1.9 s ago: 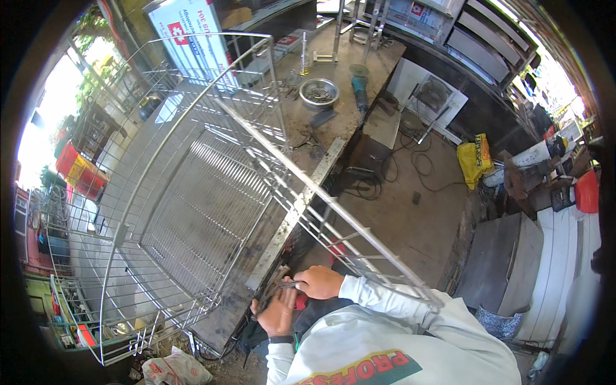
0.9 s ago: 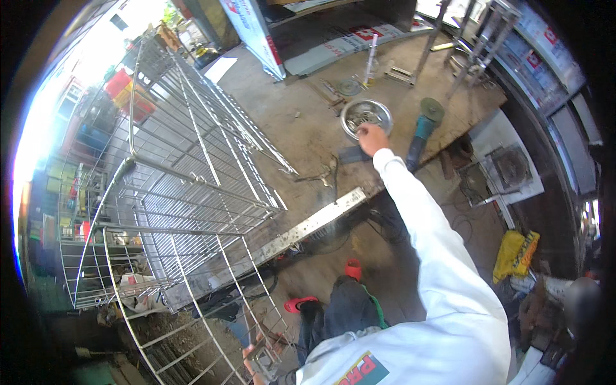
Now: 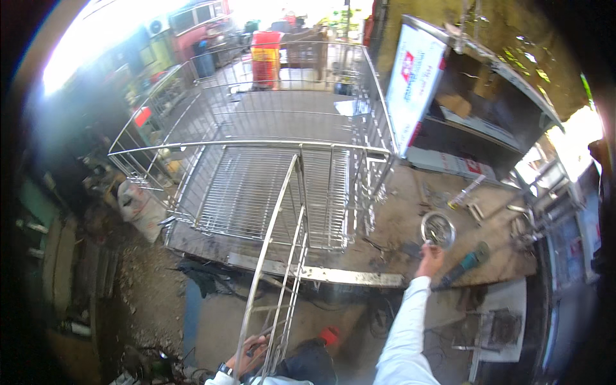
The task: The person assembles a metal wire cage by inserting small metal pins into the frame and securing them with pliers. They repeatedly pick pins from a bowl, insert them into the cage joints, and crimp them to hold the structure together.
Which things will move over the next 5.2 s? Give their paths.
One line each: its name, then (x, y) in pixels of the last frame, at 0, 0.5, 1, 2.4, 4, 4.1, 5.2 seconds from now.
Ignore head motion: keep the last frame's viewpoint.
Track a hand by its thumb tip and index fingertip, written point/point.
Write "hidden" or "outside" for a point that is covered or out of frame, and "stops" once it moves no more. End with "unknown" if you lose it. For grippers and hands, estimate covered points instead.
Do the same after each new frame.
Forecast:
metal wire cage: (274, 164) (274, 164) (274, 164) (274, 164) (204, 152) (203, 152) (138, 146)
locking pliers: (258, 345) (203, 321) (168, 293) (146, 234) (114, 227) (114, 221) (127, 191)
small metal clip pin: (427, 244) (315, 356) hidden (124, 147) stops
left hand: (262, 342)/(267, 336) (193, 319)/(209, 324) (158, 297)/(177, 298) (135, 259)/(153, 237) (124, 155)/(126, 144) stops
right hand: (427, 246)/(430, 245) (317, 357)/(321, 352) (130, 219)/(124, 208) (111, 201)/(123, 190) (91, 258)/(123, 236) (90, 254)/(123, 232) (110, 234)/(124, 205)

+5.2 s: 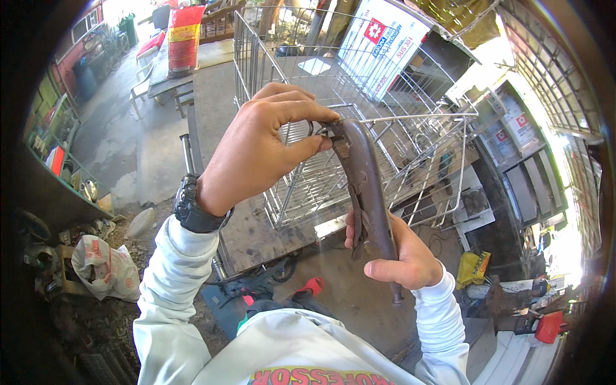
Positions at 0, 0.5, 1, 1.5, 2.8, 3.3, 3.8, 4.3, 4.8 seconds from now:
locking pliers: (366, 193) (371, 192) (367, 191) (359, 190) (352, 185) (366, 182) (362, 185) (364, 185) (368, 181)
left hand: (315, 144)/(330, 114) (320, 136)/(330, 110) (321, 134)/(327, 109) (362, 306)/(325, 230) (380, 296)/(353, 234) (396, 303)/(374, 242) (378, 287)/(384, 261) (383, 275)/(373, 256) (394, 295)/(400, 265)
right hand: (370, 270)/(350, 220) (376, 276)/(352, 217) (363, 269)/(347, 215) (353, 271)/(336, 219) (346, 253)/(333, 214) (349, 223)/(348, 232) (346, 216)/(350, 234) (349, 216)/(345, 228) (354, 212)/(351, 222)

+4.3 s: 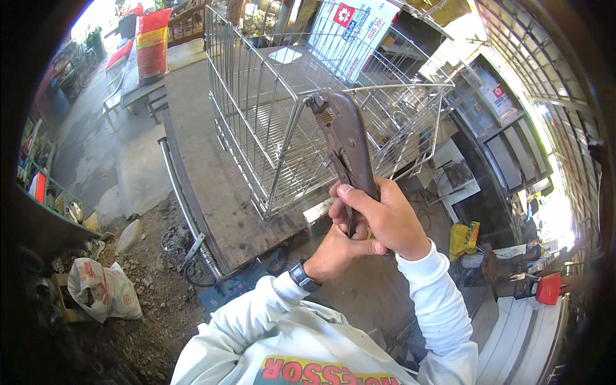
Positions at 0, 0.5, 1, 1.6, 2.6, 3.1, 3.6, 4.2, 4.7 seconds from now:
locking pliers: (352, 159) (356, 153) (355, 152) (347, 151) (292, 241) (303, 235) (369, 162) (360, 156) (360, 157)
left hand: (382, 247)/(369, 230) (397, 263)/(398, 235) (392, 261)/(397, 227) (355, 233)/(344, 200) (287, 225)/(287, 220) (348, 257)/(321, 226) (405, 176)/(378, 154) (389, 140)/(367, 143) (407, 200)/(380, 177)
right hand: (341, 189)/(339, 202) (347, 183)/(344, 195) (348, 185)/(352, 203) (342, 187)/(336, 184) (350, 291)/(365, 276) (350, 287)/(343, 253) (370, 238)/(349, 213) (368, 226)/(351, 221) (371, 250)/(353, 214)

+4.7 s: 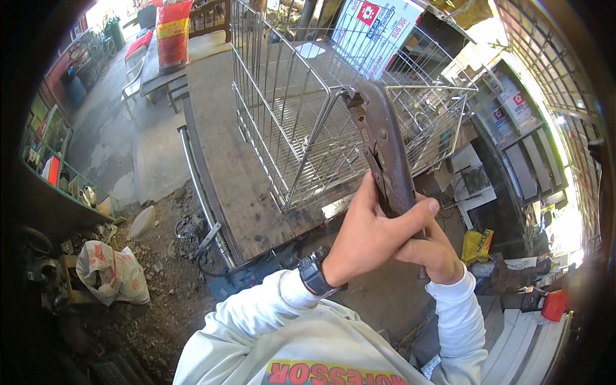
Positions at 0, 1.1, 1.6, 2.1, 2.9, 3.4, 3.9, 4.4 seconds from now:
metal wire cage: (322, 106) (322, 106) (372, 100) (380, 114) (391, 121) (313, 124) (310, 133) (325, 132)
locking pliers: (387, 154) (393, 179) (382, 269) (405, 291) (448, 251) (453, 214) (445, 176) (411, 146)
left hand: (432, 199)/(405, 175) (385, 193)/(358, 182) (358, 100)/(346, 85) (332, 112)/(340, 96) (373, 173)/(370, 145) (320, 203)/(307, 207) (301, 212)/(296, 212) (342, 199)/(325, 198)
right hand: (393, 248)/(376, 211) (382, 266)/(357, 218) (373, 313)/(363, 289) (395, 305)/(388, 301) (434, 267)/(430, 270) (448, 229)/(442, 230) (438, 191)/(436, 195) (406, 157)/(410, 147)

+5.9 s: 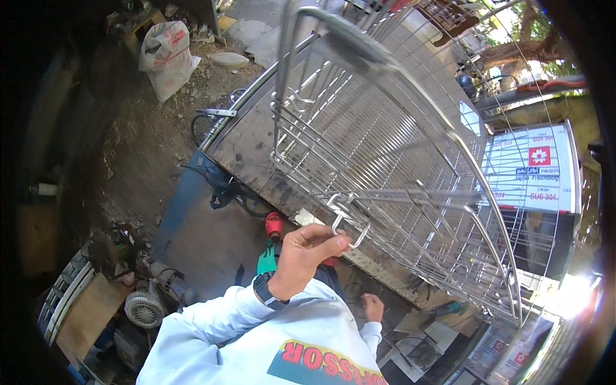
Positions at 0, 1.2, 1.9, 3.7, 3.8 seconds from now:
metal wire cage: (395, 159) (434, 184) (437, 150) (475, 161) (474, 154)
left hand: (343, 242)/(343, 235) (198, 58)/(232, 50) (201, 18)/(238, 16) (207, 26)/(213, 64) (210, 22)/(223, 57)
right hand: (365, 296)/(363, 296) (440, 297)/(437, 291) (473, 223)/(463, 221) (505, 305)/(504, 297) (509, 287)/(506, 282)

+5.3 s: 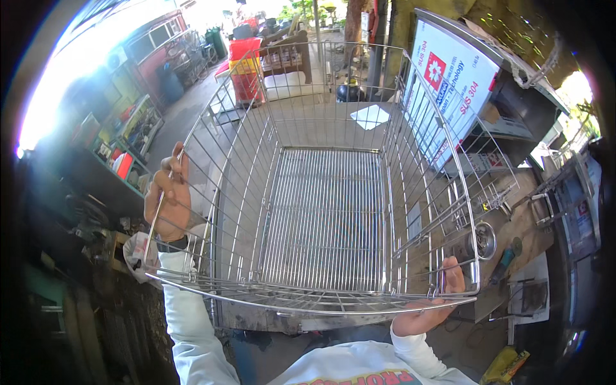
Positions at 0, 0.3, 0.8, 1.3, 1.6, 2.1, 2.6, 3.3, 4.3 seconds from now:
metal wire cage: (322, 197) (314, 182) (334, 230) (327, 265) (336, 260) (388, 267) (318, 203) (304, 214) hidden
left hand: (153, 180)/(168, 194) (171, 205)/(187, 214) (282, 257)/(256, 229) (183, 225)/(171, 215) (193, 244)/(188, 240) (204, 281)/(201, 263) (125, 258)/(117, 239) (126, 263)/(128, 256) unknown
right hand: (437, 294)/(453, 261) (462, 191)/(459, 167) (521, 184)/(507, 157) (508, 232)/(512, 207) (526, 214)/(521, 200) (527, 215)/(522, 206) (488, 255)/(487, 255) (469, 237)/(468, 230) (477, 240)/(479, 232)

